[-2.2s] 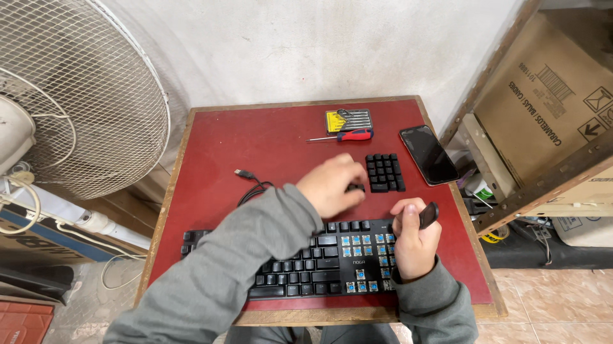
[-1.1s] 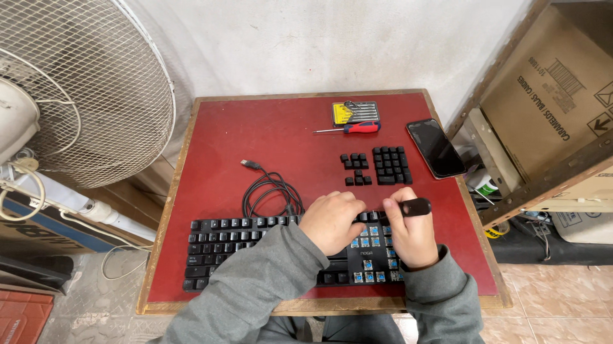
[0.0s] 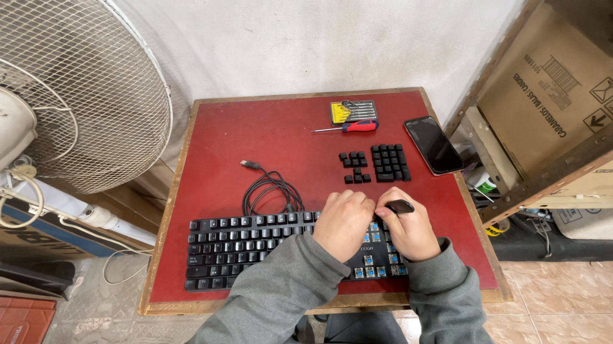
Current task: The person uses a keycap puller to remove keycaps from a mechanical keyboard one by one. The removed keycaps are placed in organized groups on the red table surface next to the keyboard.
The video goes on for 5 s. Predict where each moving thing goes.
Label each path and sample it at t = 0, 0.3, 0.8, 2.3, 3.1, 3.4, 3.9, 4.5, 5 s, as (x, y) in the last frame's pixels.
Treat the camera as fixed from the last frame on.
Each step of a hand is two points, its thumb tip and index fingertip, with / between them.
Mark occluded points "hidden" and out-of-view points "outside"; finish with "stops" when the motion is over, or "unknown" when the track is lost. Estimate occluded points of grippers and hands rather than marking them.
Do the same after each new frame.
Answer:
black-handled wire keycap puller: (397, 207) (411, 198) (430, 196) (410, 198) stops
black keycap: (376, 210) (378, 208) (373, 201) (356, 146) stops
left hand: (369, 218)/(367, 213) (376, 215)/(370, 210) (374, 208)/(372, 200) (352, 145)/(354, 140) (357, 148)/(358, 143) (359, 149)/(360, 144) (336, 137)/(337, 138) (335, 147)/(341, 151) (336, 149)/(346, 150)
right hand: (376, 204)/(377, 210) (394, 194)/(386, 203) (420, 193)/(402, 200) (394, 193)/(384, 210) stops

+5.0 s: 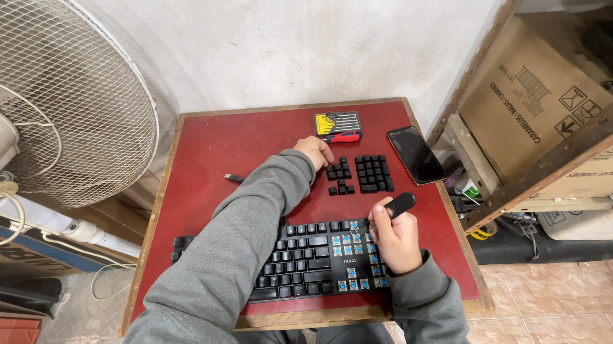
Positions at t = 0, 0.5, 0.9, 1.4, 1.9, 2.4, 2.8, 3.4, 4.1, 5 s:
black-handled wire keycap puller: (394, 206) (394, 207) (392, 206) (379, 215) (362, 216) (363, 220) (363, 224) (395, 205) (400, 210) (389, 217)
left hand: (323, 160)/(333, 161) (322, 180)/(334, 161) (329, 179)/(334, 160) (320, 178)/(328, 159) (341, 235)/(346, 216) (346, 227)/(346, 222) (346, 227)/(346, 220) (351, 218)/(356, 208) (348, 220)/(350, 208) (342, 220)/(347, 216)
right hand: (379, 203)/(368, 221) (378, 203)/(367, 220) (378, 203)/(367, 221) (368, 212)/(357, 214) (348, 219)/(348, 216) (349, 223)/(347, 220) (351, 223)/(345, 222) (386, 203)/(376, 204) (391, 204)/(384, 204) (379, 215)/(371, 213)

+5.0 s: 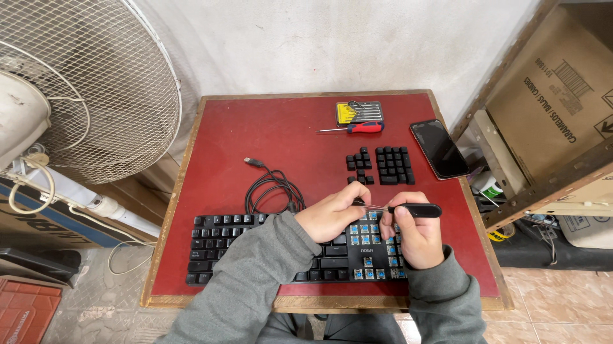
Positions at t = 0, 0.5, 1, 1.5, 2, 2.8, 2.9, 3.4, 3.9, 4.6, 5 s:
black-handled wire keycap puller: (411, 209) (407, 212) (406, 210) (413, 208) (414, 207) (413, 206) (414, 206) (414, 208) (413, 208) (389, 210) (381, 207)
black keycap: (358, 204) hidden hidden hidden (353, 149) (357, 149) (357, 149) stops
left hand: (361, 209)/(366, 206) (338, 165)/(340, 161) (342, 148)/(337, 143) (354, 144)/(352, 140) (356, 143)/(354, 144) (359, 144)/(356, 146) (359, 143)/(357, 145) (357, 138)/(356, 144) (355, 138)/(354, 144) (359, 156)/(349, 142) (295, 283)/(319, 204)
right hand: (401, 207)/(391, 205) (392, 211)/(383, 211) (392, 209)/(382, 209) (400, 205)/(391, 205) (401, 204)/(391, 204) (402, 203)/(391, 203) (402, 203)/(392, 203) (399, 204)/(392, 206) (400, 205)/(392, 207) (381, 206)/(373, 197) (376, 208)/(368, 196)

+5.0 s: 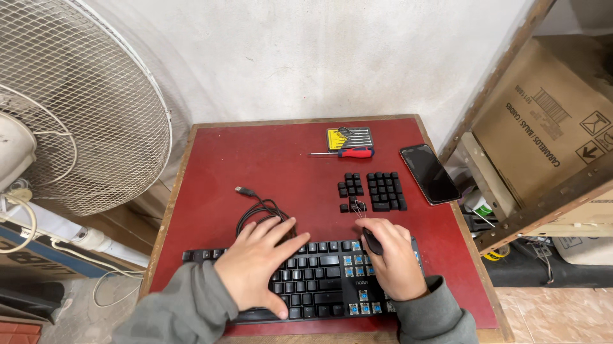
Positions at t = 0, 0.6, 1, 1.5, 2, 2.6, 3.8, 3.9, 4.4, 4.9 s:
black-handled wire keycap puller: (370, 237) (367, 242) (372, 241) (365, 242) (358, 248) (381, 242) (362, 238) (361, 240) (369, 236) (397, 226)
left hand: (284, 321)/(307, 236) (310, 317)/(312, 252) (311, 309)/(312, 252) (296, 279)/(310, 253) (297, 278)/(311, 255) (303, 323)/(311, 252) (351, 253)/(350, 244) (354, 251)/(350, 245) (351, 251)/(349, 244) (354, 243)/(349, 238)
right hand: (365, 238)/(357, 226) (365, 248)/(354, 228) (365, 244)/(357, 229) (359, 244)/(352, 229) (385, 267)/(348, 232) (370, 239)/(366, 230) (351, 237)/(350, 239) (351, 239)/(351, 240) (360, 233)/(357, 238) (391, 220)/(378, 227)

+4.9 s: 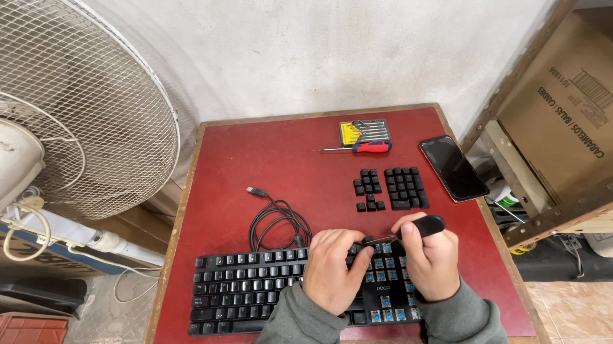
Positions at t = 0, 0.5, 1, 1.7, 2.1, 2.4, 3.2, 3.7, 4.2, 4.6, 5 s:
black-handled wire keycap puller: (416, 229) (424, 230) (425, 222) (424, 250) (436, 237) (460, 232) (445, 234) (441, 233) (430, 226) (436, 242) (433, 262)
black keycap: (368, 242) (361, 249) (381, 255) (371, 249) (379, 247) (398, 225) (390, 230) (387, 230) (385, 244) (382, 244) (373, 249)
left hand: (369, 248)/(364, 241) (379, 256)/(372, 239) (385, 265)/(374, 250) (370, 254)/(363, 248) (369, 259)/(369, 253) (358, 253)/(364, 246) (358, 253)/(361, 252) (361, 248)/(357, 259) (392, 255)/(386, 239) (386, 253)/(386, 241) (393, 260)/(393, 245)
right hand: (409, 223)/(395, 229) (381, 230)/(383, 240) (391, 224)/(374, 238) (372, 247)/(369, 244) (382, 243)/(376, 243) (404, 221)/(396, 222) (394, 225)/(389, 227) (391, 227)/(386, 229) (393, 224)/(395, 241) (394, 233)/(396, 249) (391, 258)/(382, 257)

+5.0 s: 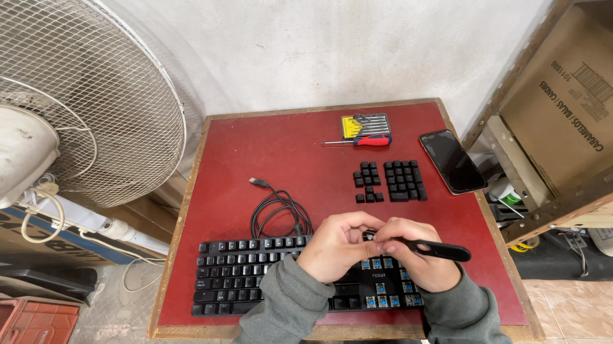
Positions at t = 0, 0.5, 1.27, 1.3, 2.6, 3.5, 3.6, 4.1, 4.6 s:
black-handled wire keycap puller: (426, 247) (443, 231) (433, 228) stops
black keycap: (370, 236) (383, 239) (389, 238) (389, 238) (342, 160) (354, 165) stops
left hand: (388, 246)/(389, 232) (374, 235)/(393, 224) (384, 238)/(380, 234) (385, 238)/(380, 234) (346, 166)/(348, 162) (354, 160)/(347, 165) (354, 160)/(349, 165) (354, 161)/(350, 167) (346, 159)/(344, 170)
right hand: (385, 243)/(377, 243) (414, 232)/(395, 233) (394, 227)/(386, 227) (393, 228)/(385, 227) (396, 215)/(397, 231) (396, 220)/(395, 233) (396, 219)/(395, 233) (396, 220)/(394, 232) (414, 216)/(395, 233)

